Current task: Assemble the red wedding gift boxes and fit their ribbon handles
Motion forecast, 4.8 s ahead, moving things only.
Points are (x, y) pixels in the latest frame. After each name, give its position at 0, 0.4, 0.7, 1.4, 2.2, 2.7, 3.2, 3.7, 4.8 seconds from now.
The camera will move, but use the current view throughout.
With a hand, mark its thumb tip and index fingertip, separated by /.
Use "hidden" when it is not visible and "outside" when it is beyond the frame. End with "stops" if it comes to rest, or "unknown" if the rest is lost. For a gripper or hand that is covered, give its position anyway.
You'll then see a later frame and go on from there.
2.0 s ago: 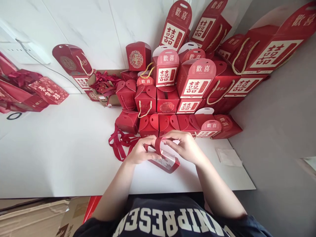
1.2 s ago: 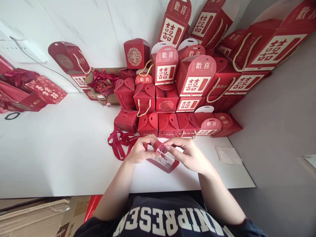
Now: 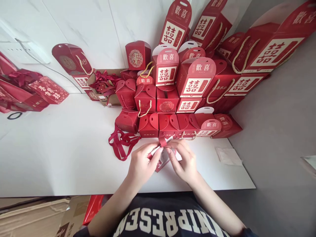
left hand: (159, 150)/(161, 148) (160, 148)/(163, 149) (163, 149)/(162, 143) (162, 146)/(161, 143) (161, 145)/(162, 145) (162, 145)/(163, 146) (162, 145)/(162, 147) (163, 147)/(162, 148) (168, 148)/(163, 147)
right hand: (169, 150)/(166, 147) (169, 147)/(167, 146) (168, 145)/(167, 145) (166, 143)/(165, 144) (169, 144)/(166, 144) (168, 147)/(166, 144) (168, 148)/(167, 145) (167, 148)/(169, 147) (169, 143)/(169, 146)

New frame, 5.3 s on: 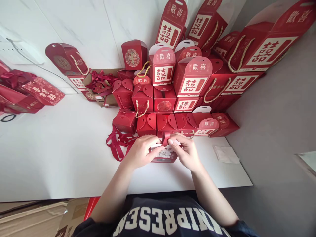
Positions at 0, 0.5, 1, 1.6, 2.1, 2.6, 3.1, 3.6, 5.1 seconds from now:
red gift box with white illustrated panel: (164, 152) (163, 152) (163, 153) (164, 152) (164, 151) (165, 157) (163, 158) (162, 158) (163, 161)
left hand: (164, 147)/(160, 148) (161, 146)/(161, 146) (160, 143)/(160, 145) (163, 132)/(162, 137) (162, 133)/(162, 136) (168, 146)/(165, 142) (167, 151)/(164, 145) (163, 145)/(163, 147) (163, 150)/(161, 151)
right hand: (168, 141)/(166, 145) (167, 147)/(167, 145) (169, 145)/(167, 144) (172, 138)/(168, 136) (170, 140)/(166, 138) (171, 143)/(165, 141) (172, 143)/(164, 138) (171, 150)/(168, 149) (167, 149)/(166, 149)

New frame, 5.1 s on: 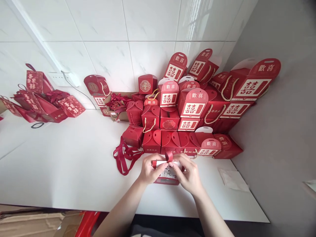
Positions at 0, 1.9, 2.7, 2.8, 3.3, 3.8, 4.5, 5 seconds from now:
red gift box with white illustrated panel: (167, 171) (53, 132) (55, 128) stops
left hand: (167, 164)/(166, 165) (79, 140)/(63, 139) (120, 124)/(120, 122) (121, 125)/(121, 123) (120, 122)/(119, 122) (112, 123)/(112, 123) (126, 124)/(125, 123) (127, 122)/(127, 123)
right hand: (172, 163)/(170, 163) (173, 175)/(172, 175) (173, 168)/(170, 170) (173, 168)/(170, 170) (175, 169)/(172, 170) stops

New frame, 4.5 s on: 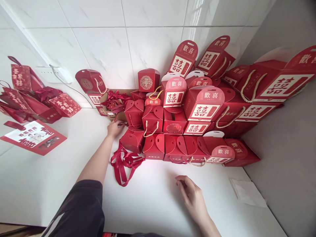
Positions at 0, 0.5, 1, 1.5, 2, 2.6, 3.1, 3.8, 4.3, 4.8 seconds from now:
tiny gold fastener: hidden hidden (148, 148) (161, 144) (162, 144) (162, 142) (160, 149) (161, 144) stops
left hand: (125, 125)/(123, 123) (126, 123)/(126, 124) (145, 145)/(144, 145) (160, 148)/(159, 142) (162, 149)/(159, 144) (161, 145)/(161, 141) (158, 151)/(158, 150) (158, 148)/(158, 146) (162, 148)/(160, 144) (162, 146)/(157, 149)
right hand: (180, 182)/(177, 182) (180, 183)/(177, 182) (161, 151)/(154, 138) (166, 145)/(164, 144) (166, 143)/(165, 141) (167, 143)/(166, 144) (164, 148)/(155, 143) (165, 146)/(163, 147) (163, 147)/(163, 148) (166, 145)/(166, 146)

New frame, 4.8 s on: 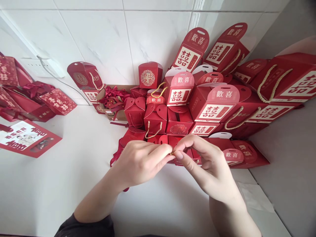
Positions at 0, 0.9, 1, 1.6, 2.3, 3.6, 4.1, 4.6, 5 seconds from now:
bunch of red ribbons: (116, 157) (116, 157) (116, 157) (116, 157) (116, 157) (116, 157) (116, 157) (130, 187) (106, 144)
left hand: (171, 155)/(165, 158) (169, 155)/(166, 161) (170, 156)/(165, 160) (170, 160)/(165, 168) (173, 158)/(165, 165) (123, 122)/(121, 121) (115, 137)/(110, 139) (130, 164)/(127, 160) (100, 126)/(100, 125)
right hand: (177, 154)/(177, 156) (175, 148)/(176, 153) (175, 149)/(176, 154) (175, 151)/(177, 155) (176, 153)/(178, 158) (190, 139)/(193, 143) (229, 148)/(207, 148) (218, 192)/(210, 193) (219, 182)/(212, 180)

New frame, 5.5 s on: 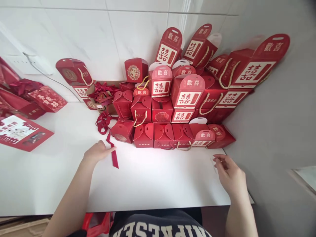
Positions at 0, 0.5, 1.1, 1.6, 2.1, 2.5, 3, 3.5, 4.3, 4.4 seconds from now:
bunch of red ribbons: (106, 127) (103, 127) (99, 128) stops
small red gift box with gold emblem: (123, 131) (123, 131) (121, 136) (148, 172) (152, 165) (149, 165) (149, 167) (147, 162) (151, 167) (149, 173)
right hand: (217, 161)/(214, 158) (213, 151)/(211, 149) (201, 154)/(200, 153) (159, 186)/(151, 186) (155, 176)/(157, 168) (160, 165)/(158, 161) (154, 164)/(146, 152) (155, 167)/(151, 160) (149, 196)/(149, 172) (150, 202)/(148, 180)

